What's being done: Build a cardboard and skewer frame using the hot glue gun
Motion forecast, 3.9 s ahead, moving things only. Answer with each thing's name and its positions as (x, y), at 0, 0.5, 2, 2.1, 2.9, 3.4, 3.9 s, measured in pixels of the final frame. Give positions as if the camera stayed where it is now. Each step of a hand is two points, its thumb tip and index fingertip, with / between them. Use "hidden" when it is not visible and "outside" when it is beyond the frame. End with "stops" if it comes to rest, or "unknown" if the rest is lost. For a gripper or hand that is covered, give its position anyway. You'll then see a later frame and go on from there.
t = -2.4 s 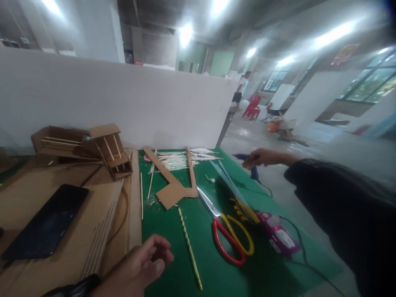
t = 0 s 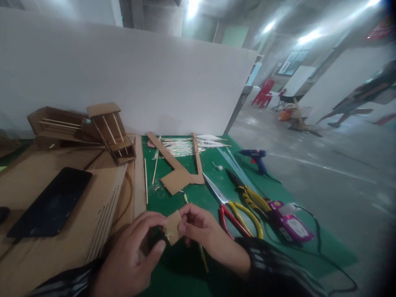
left hand: (160, 238)/(164, 224) (159, 234)/(165, 221) (163, 239)/(170, 215) (163, 239)/(170, 216) (161, 229)/(164, 228) (162, 232)/(162, 232) (161, 231)/(161, 224)
right hand: (177, 226)/(177, 220) (176, 228)/(179, 220) (181, 221)/(183, 217) (181, 219)/(183, 215) (174, 238)/(175, 237) (172, 229)/(180, 237) (171, 232)/(177, 239)

